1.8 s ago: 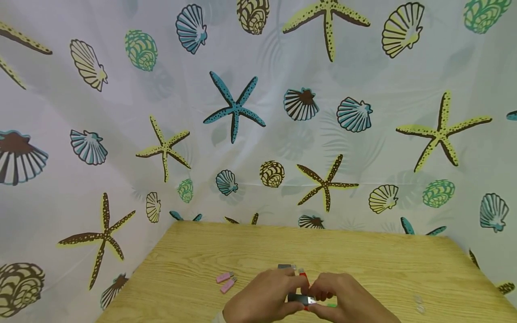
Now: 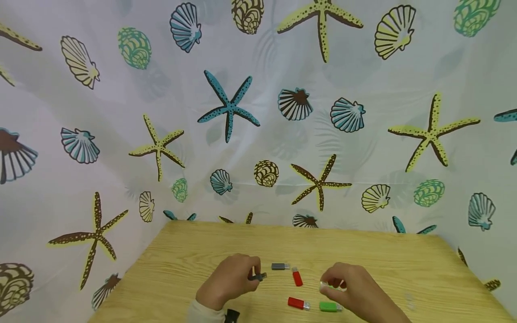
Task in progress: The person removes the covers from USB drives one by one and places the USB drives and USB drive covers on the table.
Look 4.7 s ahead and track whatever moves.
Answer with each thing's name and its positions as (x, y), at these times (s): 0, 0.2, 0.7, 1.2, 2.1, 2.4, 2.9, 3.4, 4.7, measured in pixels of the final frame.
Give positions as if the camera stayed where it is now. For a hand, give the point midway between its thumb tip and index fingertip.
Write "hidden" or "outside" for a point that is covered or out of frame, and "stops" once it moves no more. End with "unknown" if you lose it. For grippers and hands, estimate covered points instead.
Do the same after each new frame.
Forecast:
gray USB drive: (257, 277) (249, 280) (245, 280) (240, 283) (238, 284) (236, 284) (235, 284) hidden (231, 289)
clear USB cover: (324, 284) (340, 281) (379, 277) (416, 289) (411, 311) stops
left hand: (263, 276) (254, 278) (249, 279) (241, 281) (236, 283) (235, 283) (235, 282) (258, 269) (285, 263)
right hand: (319, 282) (333, 279) (372, 272) (408, 287) (406, 306) stops

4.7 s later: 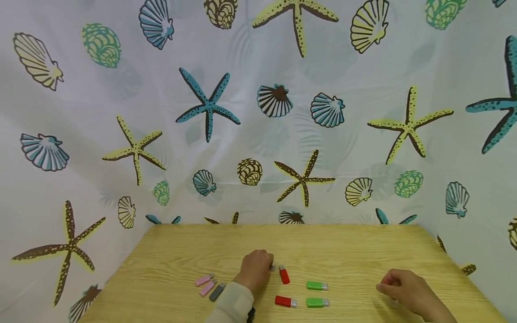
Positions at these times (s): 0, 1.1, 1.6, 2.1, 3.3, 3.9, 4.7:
gray USB drive: (271, 267) (265, 283) (267, 291) (273, 304) (278, 297) (280, 299) (282, 303)
clear USB cover: (275, 267) (272, 283) (276, 292) (283, 304) (290, 300) (290, 301) hidden
left hand: (272, 262) (271, 280) (276, 288) (279, 300) (286, 295) (284, 294) (287, 300)
right hand: (373, 279) (330, 279) (310, 286) (298, 291) (293, 293) (293, 295) (297, 299)

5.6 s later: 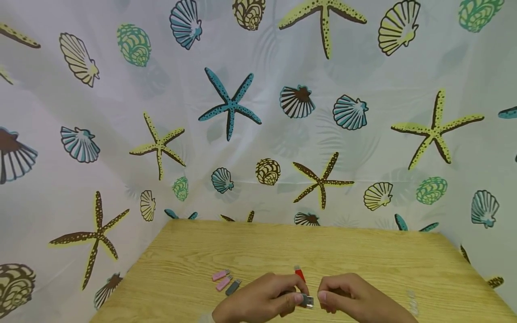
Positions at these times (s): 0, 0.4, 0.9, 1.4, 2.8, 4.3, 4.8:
gray USB drive: (305, 301) (294, 289) (282, 285) (267, 279) (242, 287) stops
clear USB cover: hidden hidden (319, 291) (334, 279) (392, 281) (414, 317) (413, 317)
left hand: (303, 292) (295, 283) (285, 279) (272, 270) (247, 278) stops
right hand: (323, 292) (322, 287) (320, 285) (331, 272) (385, 274) (413, 310) (411, 310)

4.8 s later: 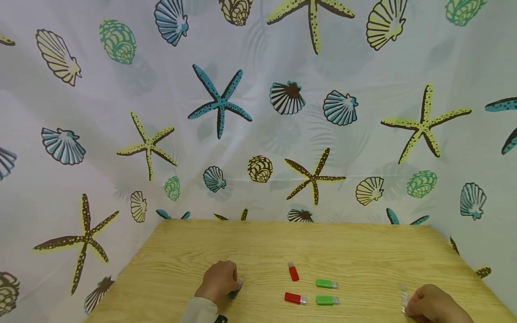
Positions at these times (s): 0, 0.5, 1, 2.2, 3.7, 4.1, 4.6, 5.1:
left hand: (241, 278) (241, 275) (261, 278) (293, 290) (292, 291) (287, 290) (289, 291) (293, 293)
right hand: (402, 302) (403, 300) (397, 290) (381, 283) (340, 284) (321, 288) (309, 287) (305, 293)

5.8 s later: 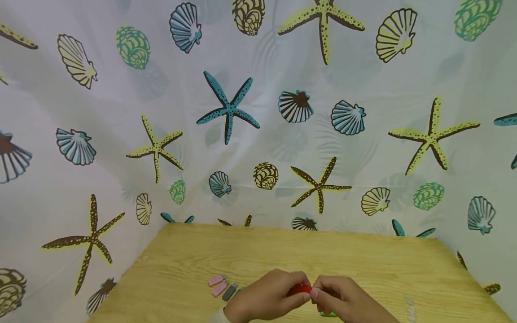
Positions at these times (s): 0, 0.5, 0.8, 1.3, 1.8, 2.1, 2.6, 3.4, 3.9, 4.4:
red USB drive: (301, 290) (306, 294) (307, 299) (308, 304) (308, 299) (308, 299) (307, 299) (297, 289) (290, 279) (278, 286)
clear USB cover: (313, 292) hidden hidden hidden (314, 299) (314, 298) (314, 298) (321, 292) (326, 288) (350, 274)
left hand: (310, 288) (307, 290) (307, 293) (307, 295) (306, 292) (306, 291) (306, 293) (299, 286) (293, 276) (282, 277)
right hand: (313, 289) (312, 291) (314, 294) (315, 296) (316, 293) (316, 294) (316, 293) (322, 290) (327, 280) (347, 266)

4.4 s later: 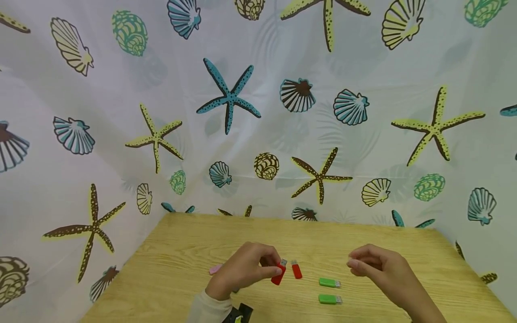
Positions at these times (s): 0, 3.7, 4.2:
red USB drive: (279, 274) (247, 288) (247, 288)
clear USB cover: (350, 263) (409, 314) (409, 314)
left hand: (282, 265) (252, 277) (256, 272)

